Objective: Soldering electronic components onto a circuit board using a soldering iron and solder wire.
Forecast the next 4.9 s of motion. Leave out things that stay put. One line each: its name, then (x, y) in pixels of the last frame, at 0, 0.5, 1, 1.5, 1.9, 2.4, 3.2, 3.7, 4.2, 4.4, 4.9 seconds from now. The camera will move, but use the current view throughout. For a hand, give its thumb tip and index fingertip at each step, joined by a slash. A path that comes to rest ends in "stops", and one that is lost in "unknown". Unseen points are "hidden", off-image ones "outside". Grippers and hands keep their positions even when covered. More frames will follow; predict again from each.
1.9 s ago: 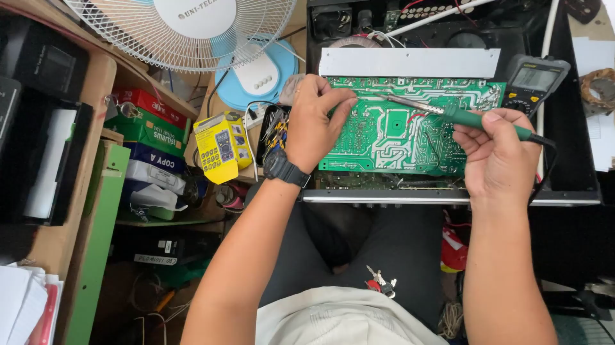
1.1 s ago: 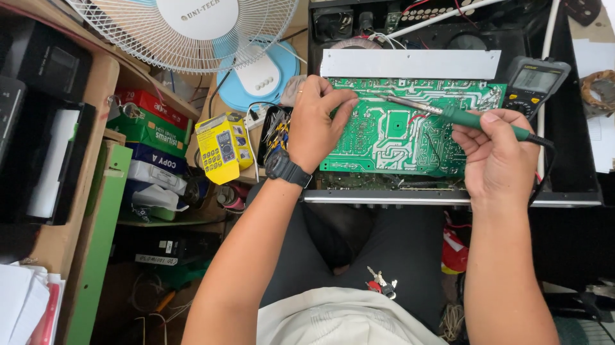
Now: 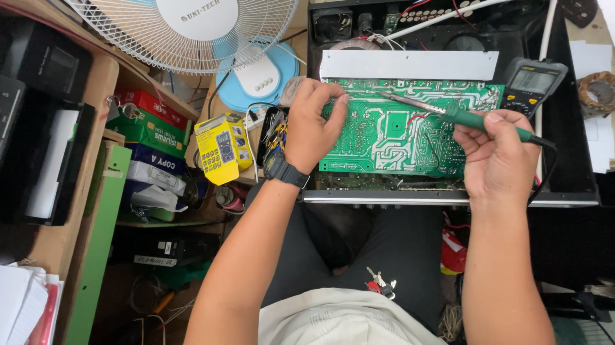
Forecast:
green-handled soldering iron: (458, 116) (456, 117) (456, 117) (457, 116) (449, 116) stops
right hand: (489, 119)/(492, 118) (486, 118)/(490, 118) (485, 118)/(489, 118) (487, 118)/(490, 117) (477, 121)/(480, 118) (478, 119)/(480, 119) stops

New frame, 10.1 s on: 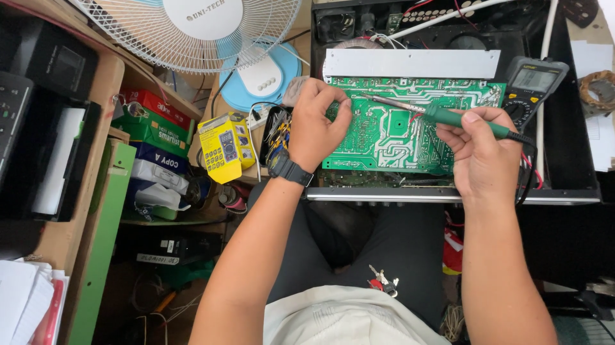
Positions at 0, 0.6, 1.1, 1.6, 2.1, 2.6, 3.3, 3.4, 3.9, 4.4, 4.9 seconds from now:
green-handled soldering iron: (439, 115) (438, 114) (438, 115) (440, 115) (473, 119) (479, 127) (471, 125) (472, 119) (463, 114) (476, 114) (463, 113)
thin solder wire: (352, 98) (352, 97) (346, 95) (336, 91) (334, 90) (334, 90) (337, 92) (338, 92) (341, 87) (362, 89) (373, 88)
left hand: (346, 100)/(346, 102) (347, 100)/(346, 102) (340, 96)/(341, 100) (330, 91)/(328, 99) (328, 90)/(325, 99) (329, 91)/(328, 99) (332, 94)/(331, 102) (332, 93)/(331, 101) (334, 91)/(335, 93) (355, 92)/(357, 88) (367, 91)/(366, 87)
right hand: (468, 114)/(472, 117) (466, 114)/(470, 116) (466, 114)/(471, 115) (469, 115)/(474, 116) (513, 117)/(503, 121) (524, 123)/(508, 127) (516, 121)/(500, 124) (519, 118)/(500, 119) (490, 114)/(490, 119) (507, 109)/(504, 117) (492, 107)/(492, 116)

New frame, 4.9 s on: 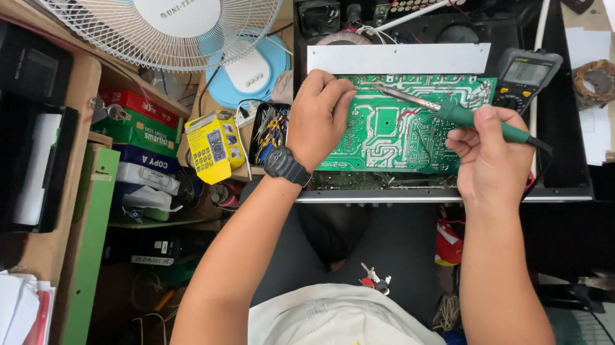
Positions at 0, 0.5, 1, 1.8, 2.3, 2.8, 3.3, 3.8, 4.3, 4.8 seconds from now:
green-handled soldering iron: (454, 112) (451, 113) (450, 112) (448, 113) (448, 112) (448, 112) (457, 110) (452, 114) (442, 108) (435, 109)
thin solder wire: (358, 88) (357, 87) (357, 87) (356, 87) (348, 82) (348, 82) (342, 80) (331, 83) (338, 88) (343, 87)
left hand: (352, 91)/(351, 87) (351, 89)/(349, 86) (350, 90)/(348, 85) (350, 90)/(350, 86) (339, 84)/(339, 80) (338, 84)/(340, 81) (335, 82)/(336, 80) (322, 86)/(324, 87) (331, 91)/(333, 87) (335, 91)/(336, 87)
right hand: (483, 105)/(484, 115) (478, 105)/(480, 115) (477, 105)/(478, 114) (474, 105)/(476, 113) (475, 105)/(476, 112) (473, 105)/(477, 113) (493, 103)/(485, 113) (483, 108)/(480, 116) (470, 104)/(473, 109) (462, 105)/(463, 111)

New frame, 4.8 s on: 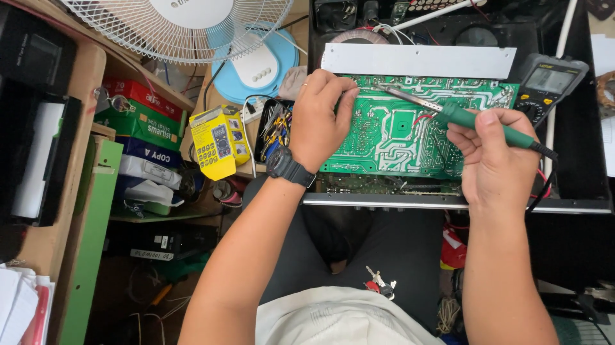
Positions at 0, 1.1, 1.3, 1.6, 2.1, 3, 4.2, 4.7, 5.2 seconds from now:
right hand: (486, 111)/(486, 117) (482, 110)/(484, 116) (482, 109)/(482, 116) (482, 110)/(483, 115) (482, 110)/(482, 116) (491, 111)/(491, 117) (493, 93)/(489, 100) stops

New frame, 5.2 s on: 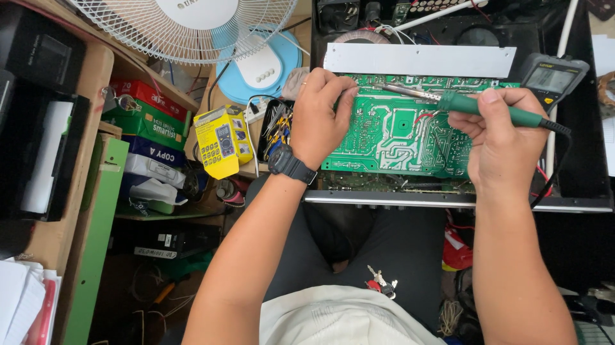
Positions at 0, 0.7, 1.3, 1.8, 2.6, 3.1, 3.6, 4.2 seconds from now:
thin solder wire: (360, 86) (359, 85) (350, 79) (348, 81) (355, 85) (355, 85) (355, 85) (343, 75)
left hand: (353, 89)/(354, 84) (351, 87)/(352, 84) (342, 81)/(345, 79) (341, 83)/(343, 81) (346, 87)/(349, 84) (346, 87)/(349, 85) (346, 86)/(349, 84) (335, 79)/(338, 72)

